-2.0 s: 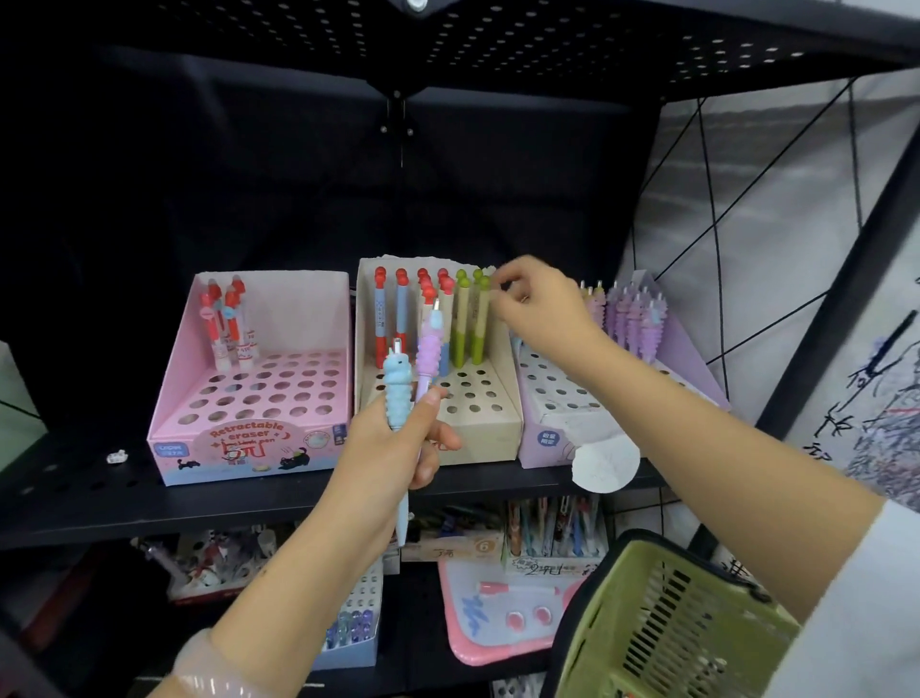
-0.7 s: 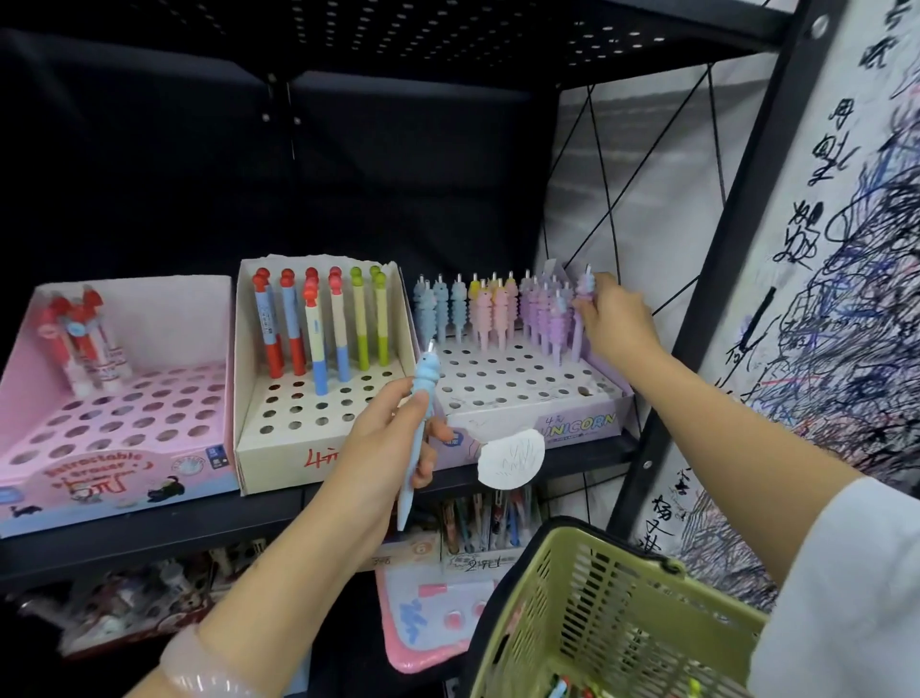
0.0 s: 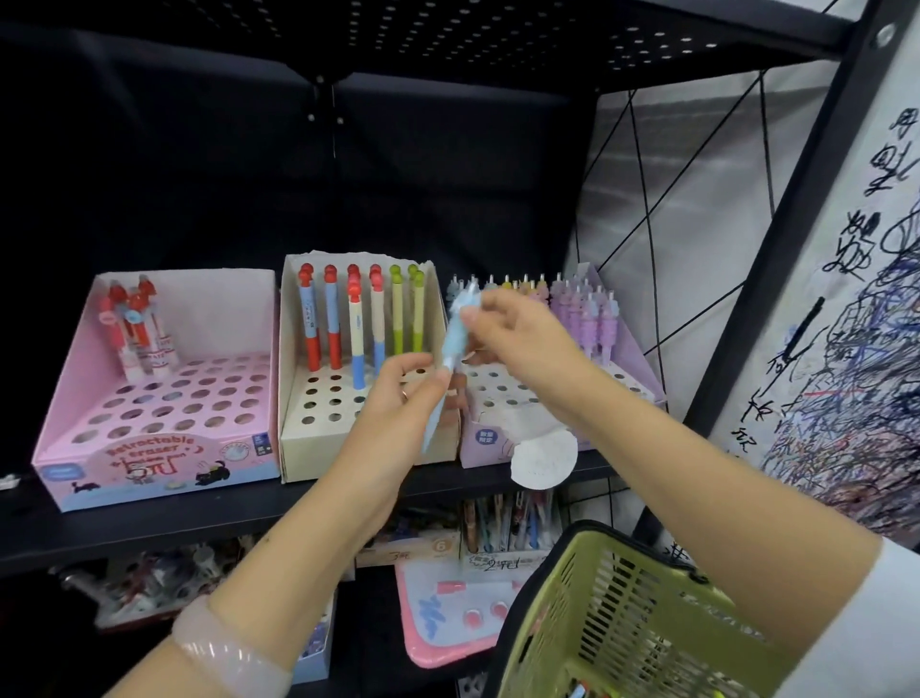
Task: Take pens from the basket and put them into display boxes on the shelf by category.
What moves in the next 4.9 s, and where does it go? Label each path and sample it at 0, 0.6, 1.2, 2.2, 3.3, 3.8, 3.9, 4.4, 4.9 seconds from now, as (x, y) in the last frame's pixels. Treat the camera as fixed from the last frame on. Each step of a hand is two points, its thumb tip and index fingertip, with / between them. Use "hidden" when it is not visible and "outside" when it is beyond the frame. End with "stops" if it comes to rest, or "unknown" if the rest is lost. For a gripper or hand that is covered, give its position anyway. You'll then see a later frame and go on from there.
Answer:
blue unicorn pen: (450, 360) (491, 295) (491, 310) hidden (490, 311) stops
cream and blue pen with red top: hidden hidden hidden hidden outside outside (680, 684) (539, 369) (400, 311)
pink unicorn pen: hidden hidden hidden hidden outside outside outside (418, 530) (239, 504)
purple unicorn pen: hidden hidden hidden hidden (615, 670) (525, 642) (505, 635) (390, 599) (242, 573)
blue unicorn pen: hidden hidden hidden hidden outside (613, 673) (606, 643) (398, 443) (228, 424)
blue unicorn pen with white mane: hidden hidden hidden hidden hidden outside outside (388, 526) (229, 511)
left hand: (439, 362)/(444, 351) (393, 375)/(408, 352) (413, 385)/(431, 360) (577, 689)/(614, 697) outside outside/(671, 651) (662, 689)/(663, 635) (442, 478)/(443, 479) (278, 445)/(298, 435)
right hand: (458, 306)/(449, 314) (488, 254)/(509, 256) (485, 331)/(493, 327) outside outside/(647, 659) (651, 648)/(623, 622) (647, 623)/(621, 608) (548, 334)/(543, 366) (401, 273)/(401, 296)

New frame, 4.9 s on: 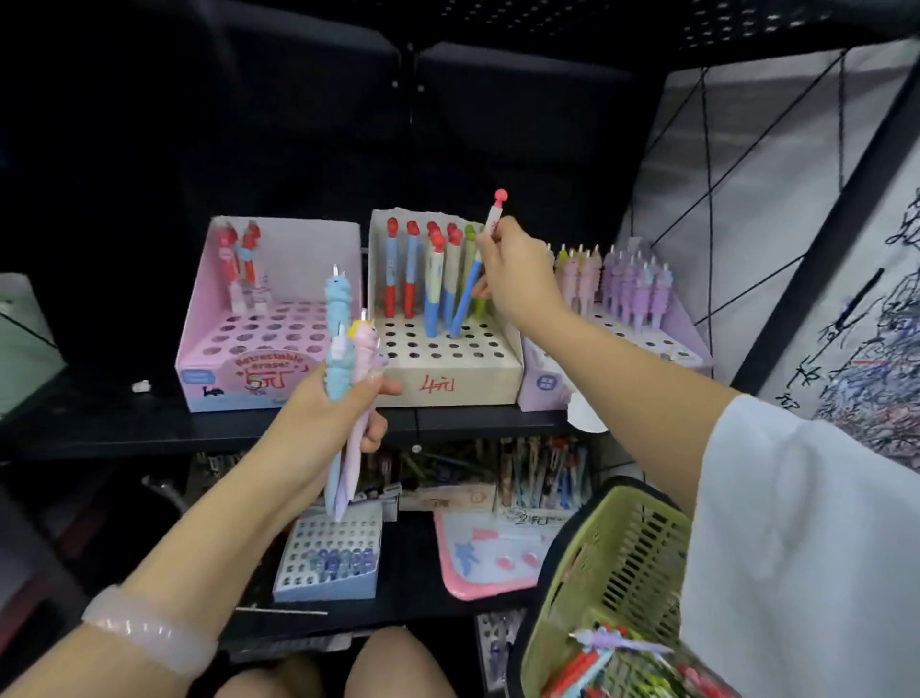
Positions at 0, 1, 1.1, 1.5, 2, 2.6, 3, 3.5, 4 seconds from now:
cream and blue pen with red top: (479, 263) (459, 277) stops
pink unicorn pen: (359, 403) (478, 311) (540, 270) (614, 264) (599, 278) (605, 282) stops
purple unicorn pen: (346, 468) (436, 390) (449, 385) (486, 370) (489, 375) (498, 379) (553, 368) (678, 278) (662, 304)
blue unicorn pen: (338, 345) (424, 321) (438, 314) (479, 305) (481, 308) (483, 313) (531, 315) (560, 319) (545, 323)
blue unicorn pen with white mane: (336, 417) (412, 387) (422, 381) (459, 370) (462, 372) (467, 375) (509, 371) (528, 381) (514, 383)
left hand: (379, 365)/(390, 362) (448, 339)/(458, 344) (458, 334)/(469, 341) (493, 327)/(506, 343) (498, 332)/(510, 349) (505, 330)/(514, 342) (543, 324)/(557, 333) (562, 336)/(574, 334) (549, 339)/(560, 340)
right hand: (482, 229)/(482, 249) (504, 256)/(493, 272) (567, 221)/(560, 237) (613, 229)/(634, 228) (615, 256)/(617, 252) (625, 264)/(624, 254) (551, 318)/(545, 328) (678, 239)/(688, 242) (656, 294)/(672, 293)

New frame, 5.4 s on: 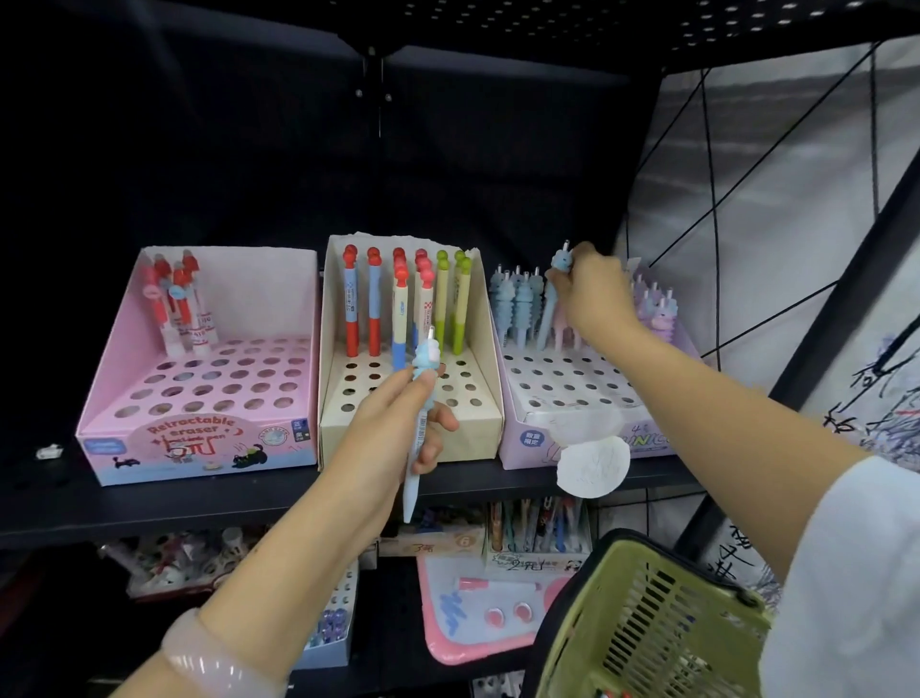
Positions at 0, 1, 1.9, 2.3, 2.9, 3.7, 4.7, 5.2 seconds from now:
blue unicorn pen with white mane: (420, 425) (455, 379) (525, 302) (509, 317) hidden hidden (510, 322) (510, 322)
green and cream pen: hidden hidden hidden hidden hidden hidden outside (635, 586)
purple unicorn pen: hidden hidden hidden hidden hidden hidden (678, 661) (602, 543)
blue unicorn pen: hidden hidden hidden hidden hidden hidden outside (602, 664)
blue unicorn pen: hidden hidden hidden hidden hidden hidden (656, 626) (581, 517)
green and cream pen: hidden hidden hidden hidden hidden hidden (677, 650) (607, 551)
left hand: (425, 365)/(451, 362) (445, 361)/(460, 362) (419, 382)/(443, 361) (433, 395)/(454, 365) (614, 635)/(635, 617) outside outside (629, 595)/(621, 622)
right hand: (555, 263)/(575, 261) (457, 324)/(453, 334) (523, 274)/(535, 281) (505, 322)/(516, 324) (673, 662)/(652, 652) outside (624, 611)/(645, 619) (595, 489)/(599, 472)

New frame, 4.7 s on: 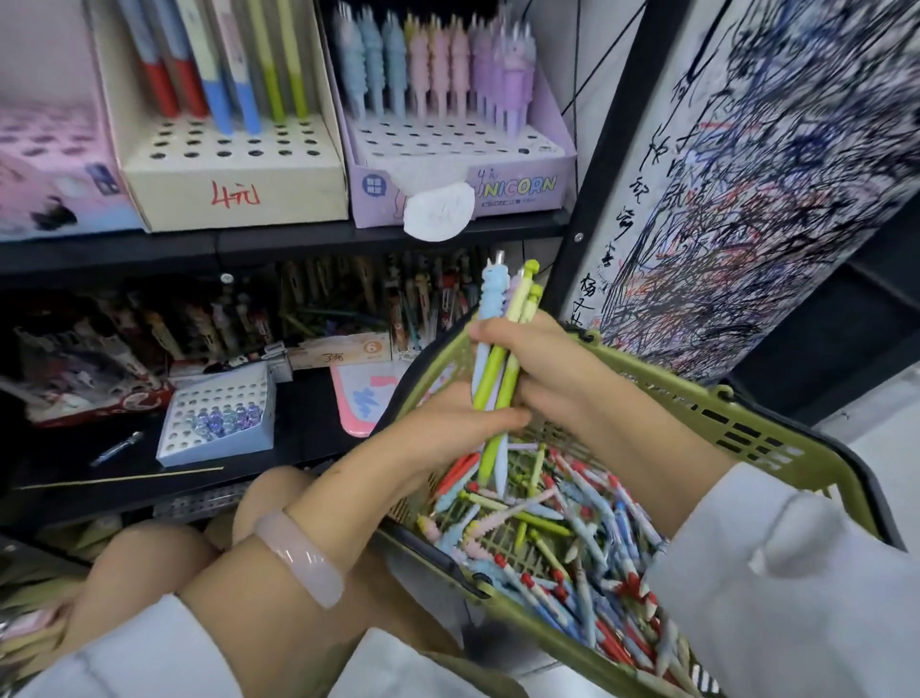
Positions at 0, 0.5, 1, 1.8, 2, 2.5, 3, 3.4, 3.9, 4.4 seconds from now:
green and cream pen: (510, 381) (441, 269) (245, 141) outside (253, 43) (254, 37) stops
purple unicorn pen: (502, 353) (421, 247) (296, 197) (44, 94) (14, 74) (150, 28) (539, 4) (543, 37) (516, 55) (502, 16)
blue unicorn pen: (502, 432) (425, 348) (234, 263) (113, 189) (96, 176) (193, 147) (326, 155) (322, 157) (323, 153) outside
blue unicorn pen: (486, 331) (406, 231) (179, 112) (38, 82) (8, 66) (169, 68) (320, 94) (316, 87) (313, 92) (286, 90)
green and cream pen: (502, 345) (434, 263) (226, 138) (88, 128) (63, 114) (166, 88) (301, 99) (296, 101) (288, 104) (261, 99)
left hand: (530, 406)/(534, 392) (458, 302)/(441, 313) (251, 155)/(281, 197) (138, 155)/(195, 174) (118, 142)/(180, 161) (200, 111)/(272, 170) (335, 138)/(358, 174) (332, 146)/(345, 186) (331, 145)/(362, 190) (301, 144)/(331, 154)
right hand: (464, 327)/(475, 324) (414, 199)/(421, 187) (238, 84)/(243, 108) outside outside/(268, 9) outside/(212, 40) outside outside (524, 18)/(530, 19) outside

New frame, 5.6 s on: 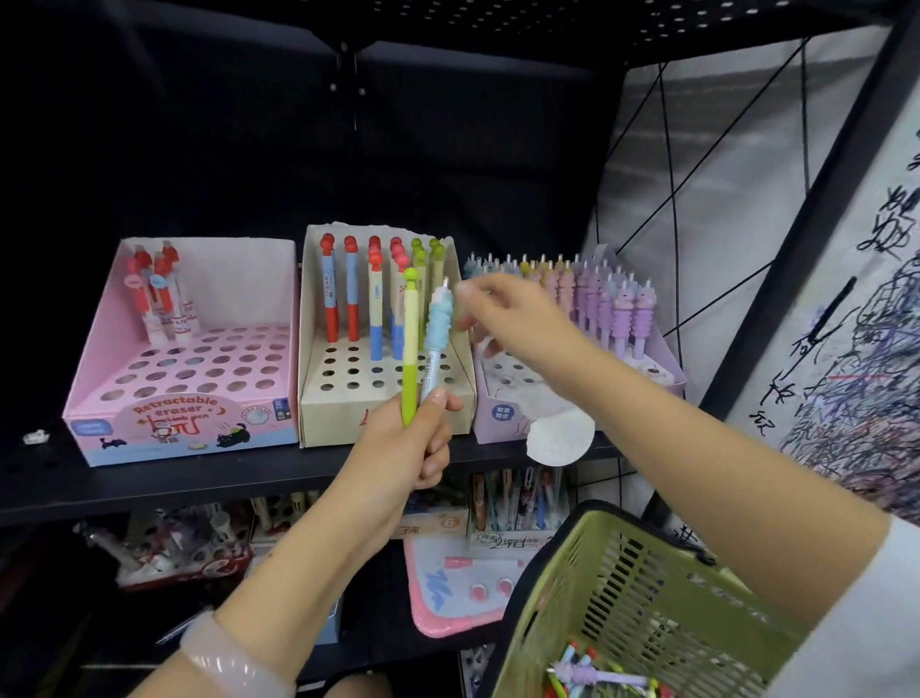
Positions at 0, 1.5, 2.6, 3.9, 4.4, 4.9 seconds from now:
blue unicorn pen: (434, 357) (520, 299) stops
green and cream pen: (410, 353) (421, 384) (438, 299) hidden hidden (439, 301)
green and cream pen: hidden hidden hidden hidden (671, 618) (626, 629)
green and cream pen: hidden hidden hidden hidden outside (599, 674)
white pen with red top: hidden hidden hidden hidden (673, 659) (626, 666)
left hand: (438, 386)/(459, 407) (427, 390)/(456, 389) (364, 400)/(387, 379) (576, 683)/(600, 683) (625, 692)/outside (597, 617)/(633, 624)
right hand: (457, 286)/(452, 293) (424, 330)/(423, 350) (440, 293)/(454, 307) outside outside outside

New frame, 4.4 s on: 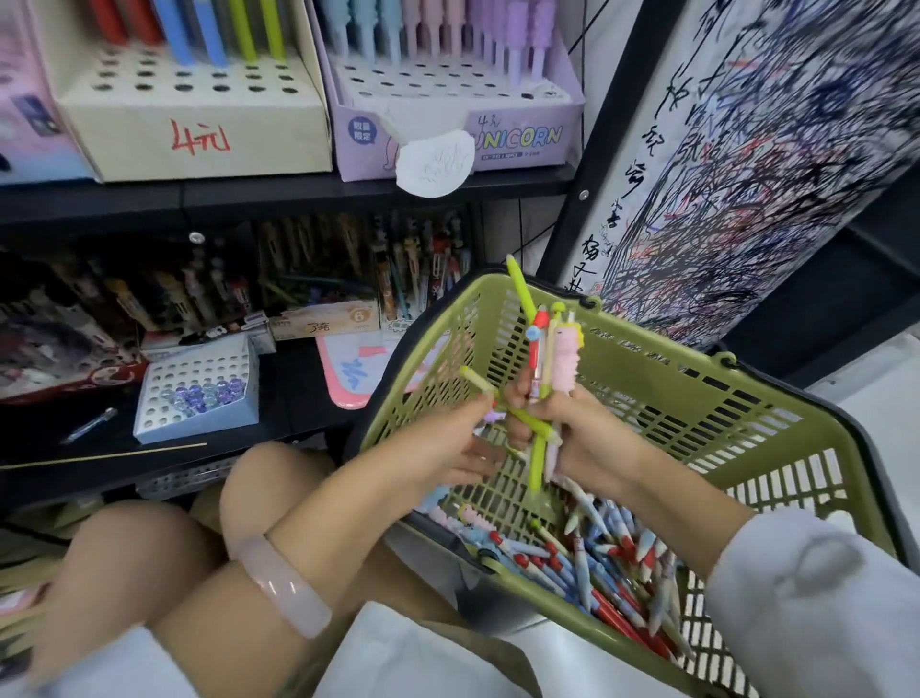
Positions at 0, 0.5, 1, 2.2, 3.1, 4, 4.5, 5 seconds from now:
green and cream pen: (528, 309) (479, 312) (397, 282) outside outside stops
green and cream pen: (507, 404) (467, 378) (379, 333) (79, 204) (55, 147) outside outside outside
white pen with red top: (536, 360) (491, 365) hidden (184, 295) (171, 256) (124, 227) (94, 191) (97, 124)
pink unicorn pen and green pen bunch: (555, 396) (528, 414) (426, 392) (153, 277) (139, 229) (85, 208) (57, 185) (74, 189)
left hand: (496, 395)/(506, 424) (468, 331)/(500, 332) (431, 316)/(422, 304) (191, 164)/(183, 159) (179, 155)/(148, 119) (105, 121)/(96, 95) (61, 83)/(52, 59) (43, 68)/(47, 41)
right hand: (518, 417)/(516, 399) (487, 418)/(466, 416) (403, 388)/(389, 387) (275, 25)/(265, 12) outside/(44, 57) outside outside (58, 91)/(71, 115)

